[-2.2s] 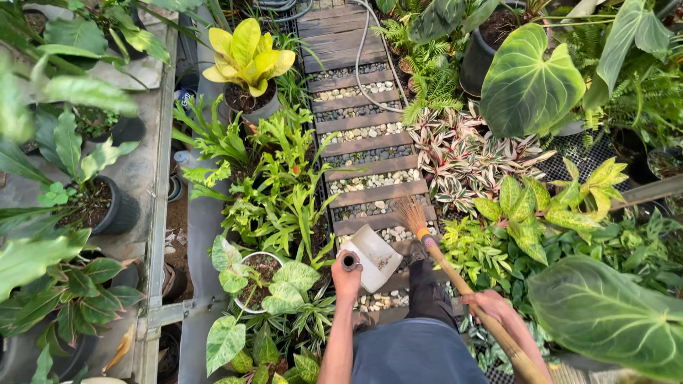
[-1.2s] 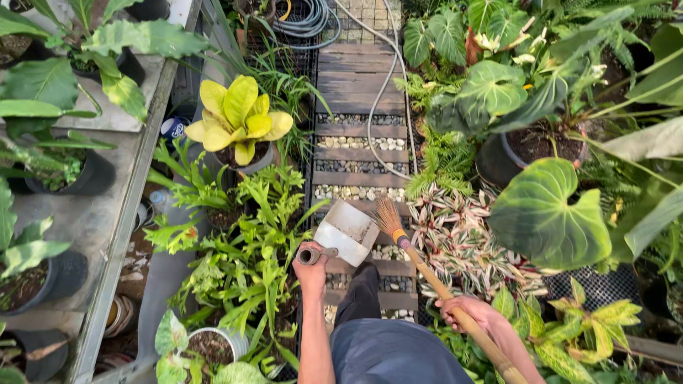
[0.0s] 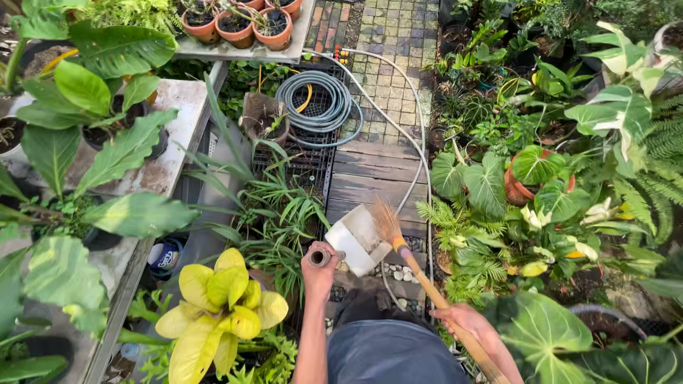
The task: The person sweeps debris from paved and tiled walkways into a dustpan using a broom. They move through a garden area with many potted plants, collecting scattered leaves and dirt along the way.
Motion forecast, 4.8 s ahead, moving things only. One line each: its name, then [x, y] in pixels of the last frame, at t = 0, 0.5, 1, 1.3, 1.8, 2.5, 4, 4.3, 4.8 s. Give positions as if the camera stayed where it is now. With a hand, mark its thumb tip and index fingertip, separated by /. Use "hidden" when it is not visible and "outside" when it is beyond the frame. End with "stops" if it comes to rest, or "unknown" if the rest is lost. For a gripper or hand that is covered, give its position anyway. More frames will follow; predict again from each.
white dustpan with long handle: [359, 240] [354, 137] [367, 37] outside outside outside outside outside outside
stick broom with bamboo handle: [432, 293] [442, 189] [437, 106] [438, 61] outside outside outside outside outside
left hand: [339, 258]/[331, 257] [343, 146]/[340, 140] [355, 48]/[351, 42] outside outside outside outside outside outside
right hand: [432, 314]/[443, 320] [438, 201]/[446, 209] [433, 113]/[431, 119] [436, 66]/[438, 72] [437, 3]/[438, 7] outside outside outside outside

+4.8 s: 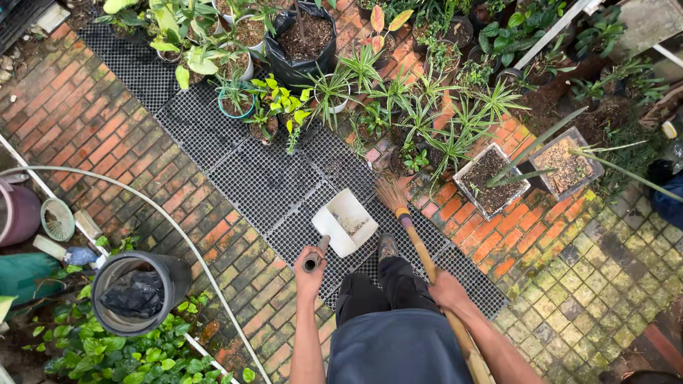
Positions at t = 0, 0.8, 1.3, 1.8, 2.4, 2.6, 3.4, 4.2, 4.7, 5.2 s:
white dustpan with long handle: [345, 222] [339, 212] [339, 214] [338, 216] [343, 218] [351, 213] [371, 196] [366, 197] [364, 196] [362, 200]
stick broom with bamboo handle: [429, 267] [404, 271] [389, 254] [422, 287] [439, 301] [454, 280] [460, 288] [443, 296] [428, 275] [428, 266]
left hand: [324, 261]/[319, 256] [311, 253]/[306, 245] [313, 250]/[309, 243] [314, 247]/[311, 240] [323, 233]/[319, 231] [332, 228]/[330, 223] [360, 219]/[359, 213] stops
right hand: [431, 284]/[430, 277] [403, 277]/[397, 273] [382, 260]/[383, 260] [422, 292]/[416, 295] [436, 313]/[438, 303] [446, 289]/[450, 285] [457, 306]/[462, 297] [439, 313]/[449, 292] [428, 290]/[427, 270] [420, 279]/[428, 271]

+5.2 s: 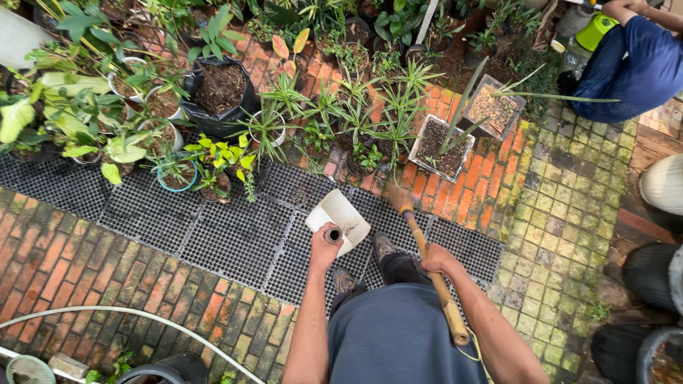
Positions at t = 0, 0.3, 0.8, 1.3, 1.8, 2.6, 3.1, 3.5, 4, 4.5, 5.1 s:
white dustpan with long handle: [338, 219] [333, 222] [312, 246] [255, 302] [77, 350] outside outside outside outside outside outside
stick broom with bamboo handle: [424, 251] [424, 262] [414, 265] [376, 267] [258, 264] [59, 239] outside outside outside outside outside
left hand: [341, 241]/[338, 234] [336, 243]/[333, 237] [314, 274]/[311, 272] [244, 331]/[236, 333] [114, 375]/[102, 383] outside outside outside outside outside outside
right hand: [422, 266]/[425, 255] [430, 276]/[424, 256] [416, 269]/[415, 278] [386, 284]/[392, 285] [268, 276]/[277, 275] [70, 247]/[83, 244] outside outside outside outside outside

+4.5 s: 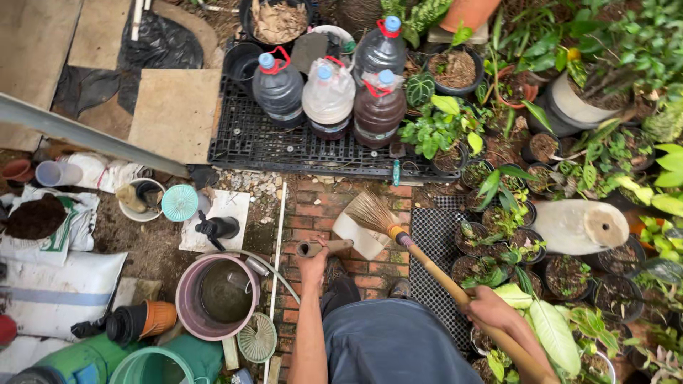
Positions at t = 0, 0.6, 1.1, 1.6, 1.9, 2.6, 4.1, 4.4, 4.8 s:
white dustpan with long handle: [361, 231] [293, 209] [289, 225] [286, 225] [283, 224] [286, 218] [313, 206] [306, 208] [305, 208]
stick broom with bamboo handle: [451, 288] [390, 256] [389, 245] [373, 233] [354, 248] [386, 259] [376, 272] [375, 254] [374, 240]
left hand: [328, 248]/[322, 244] [285, 229]/[277, 228] [282, 228]/[278, 222] [274, 228]/[269, 224] [276, 226]/[271, 219] [279, 227]/[276, 224] [285, 230]/[283, 226] [278, 239]/[274, 235] [275, 242]/[271, 239]
right hand: [464, 307]/[460, 306] [396, 268]/[400, 267] [392, 264]/[397, 254] [372, 253]/[377, 245] [356, 267]/[362, 260] [384, 275]/[388, 270] [379, 285]/[377, 286] [378, 267]/[377, 268] [368, 243]/[369, 247]

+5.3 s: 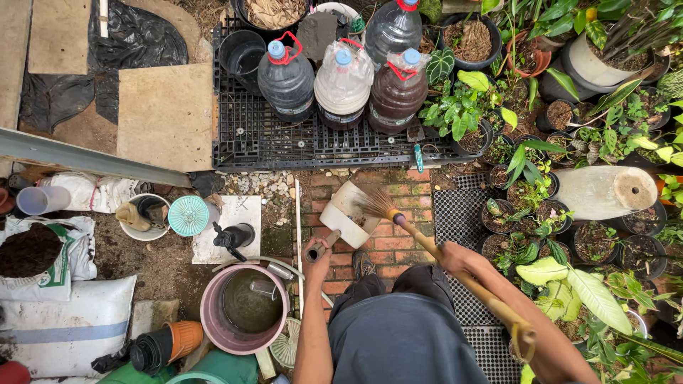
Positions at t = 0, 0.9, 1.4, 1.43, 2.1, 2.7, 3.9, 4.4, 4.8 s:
white dustpan with long handle: [350, 214] [354, 215] [362, 210] [365, 209] [442, 198] [457, 200] [481, 189] [476, 189] [467, 185]
stick broom with bamboo handle: [431, 247] [456, 255] [453, 276] [456, 279] [500, 292] [525, 248] [562, 229] [554, 227] [520, 211]
left hand: [330, 248]/[326, 246] [332, 247]/[328, 245] [351, 229]/[347, 229] [354, 226]/[351, 226] [407, 214]/[405, 212] [423, 221]/[422, 218] [452, 213]/[452, 208] [449, 216]/[448, 212] [441, 211]/[440, 206]
right hand: [440, 259]/[438, 258] [455, 270]/[456, 271] [455, 291]/[452, 284] [458, 292]/[455, 285] [496, 305]/[499, 298] [516, 252]/[513, 258] [566, 247]/[563, 245] [557, 245]/[550, 232] [518, 231]/[520, 228]

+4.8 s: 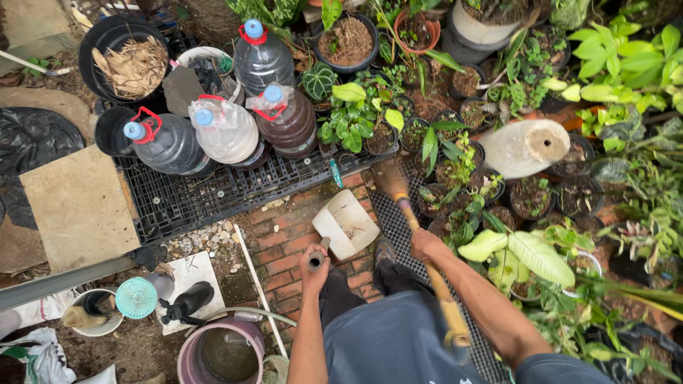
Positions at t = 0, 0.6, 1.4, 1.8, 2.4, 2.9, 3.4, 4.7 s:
white dustpan with long handle: [346, 224] [327, 230] [306, 236] [303, 237] [292, 228] [294, 225] [296, 226] [312, 245]
stick broom with bamboo handle: [414, 225] [403, 232] [403, 245] [373, 268] [368, 246] [389, 269] [354, 263] [381, 323]
left hand: [327, 259]/[322, 256] [318, 260]/[314, 258] [285, 271]/[281, 267] [278, 266]/[274, 262] [269, 257]/[265, 252] [277, 254]/[273, 250] [282, 252]/[277, 248] [298, 268]/[296, 263]
right hand: [416, 247]/[419, 242] [401, 253]/[403, 244] [402, 270]/[408, 262] [375, 286]/[376, 274] [367, 263]/[372, 262] [387, 286]/[390, 272] [354, 285]/[357, 274] [371, 337]/[373, 337]

